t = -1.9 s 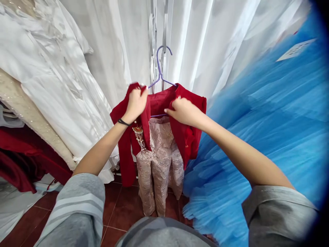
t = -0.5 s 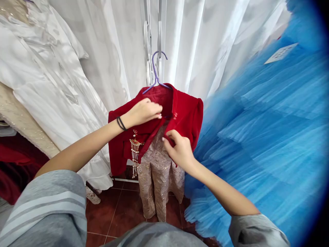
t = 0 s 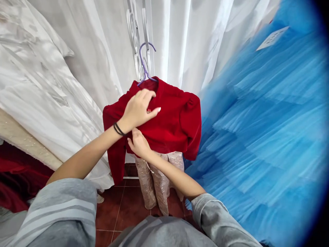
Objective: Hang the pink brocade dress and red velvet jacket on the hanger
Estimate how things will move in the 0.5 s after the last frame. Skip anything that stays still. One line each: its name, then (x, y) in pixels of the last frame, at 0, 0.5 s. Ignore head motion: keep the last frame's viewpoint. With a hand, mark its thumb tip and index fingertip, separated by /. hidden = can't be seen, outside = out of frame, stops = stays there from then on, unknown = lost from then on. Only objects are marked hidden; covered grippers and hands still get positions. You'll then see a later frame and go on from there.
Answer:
left hand: (155, 104)/(154, 97) (141, 117)/(139, 119)
right hand: (129, 139)/(130, 129) (188, 146)/(184, 148)

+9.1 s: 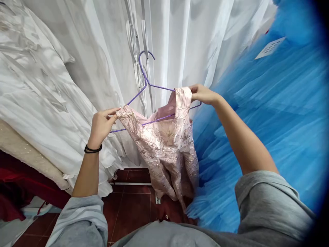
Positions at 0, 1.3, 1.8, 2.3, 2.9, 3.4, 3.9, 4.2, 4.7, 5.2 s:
red velvet jacket: hidden hidden hidden (159, 207) (143, 202) (161, 182) (154, 178) (139, 193) (113, 192) (74, 184)
pink brocade dress: (167, 150) (151, 156) stops
left hand: (120, 114)/(122, 111) (96, 148)/(97, 146) unknown
right hand: (181, 98)/(183, 97) (194, 147)/(193, 140) unknown

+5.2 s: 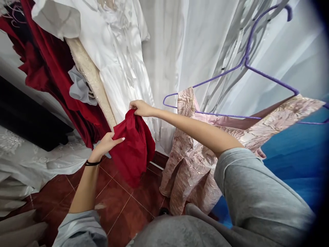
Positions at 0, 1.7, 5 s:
red velvet jacket: (133, 146) (188, 117) (214, 116)
pink brocade dress: (198, 158) (198, 158) (256, 186)
purple hanger: (245, 64) (245, 64) (255, 63)
left hand: (127, 139)/(124, 139) (162, 110)/(158, 117) (325, 108)/(295, 114)
right hand: (138, 115)/(131, 114) (213, 70)/(212, 76) outside

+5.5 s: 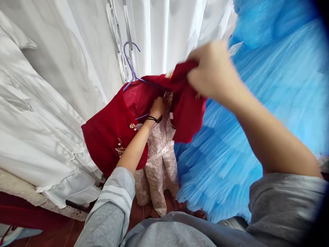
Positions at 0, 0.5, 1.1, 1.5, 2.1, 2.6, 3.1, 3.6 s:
red velvet jacket: (136, 117) (138, 133) (138, 125) (135, 129) (134, 133) (139, 132) (147, 127) (144, 129)
pink brocade dress: (156, 165) (145, 176) stops
right hand: (178, 95)/(173, 97) (180, 111)/(181, 103) (185, 114)/(183, 114) (155, 93)/(154, 87) (163, 78)/(162, 79) (161, 121)/(156, 115) (130, 161)/(127, 149) (171, 154)/(173, 155)

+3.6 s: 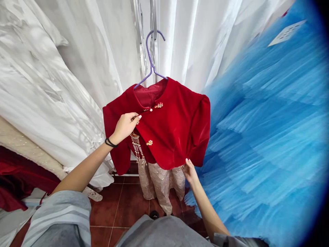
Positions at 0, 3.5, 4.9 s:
red velvet jacket: (159, 127) (164, 214) (164, 214)
left hand: (140, 116)/(139, 120) (105, 119)/(98, 108) unknown
right hand: (185, 157)/(187, 158) (193, 121)/(193, 113) unknown

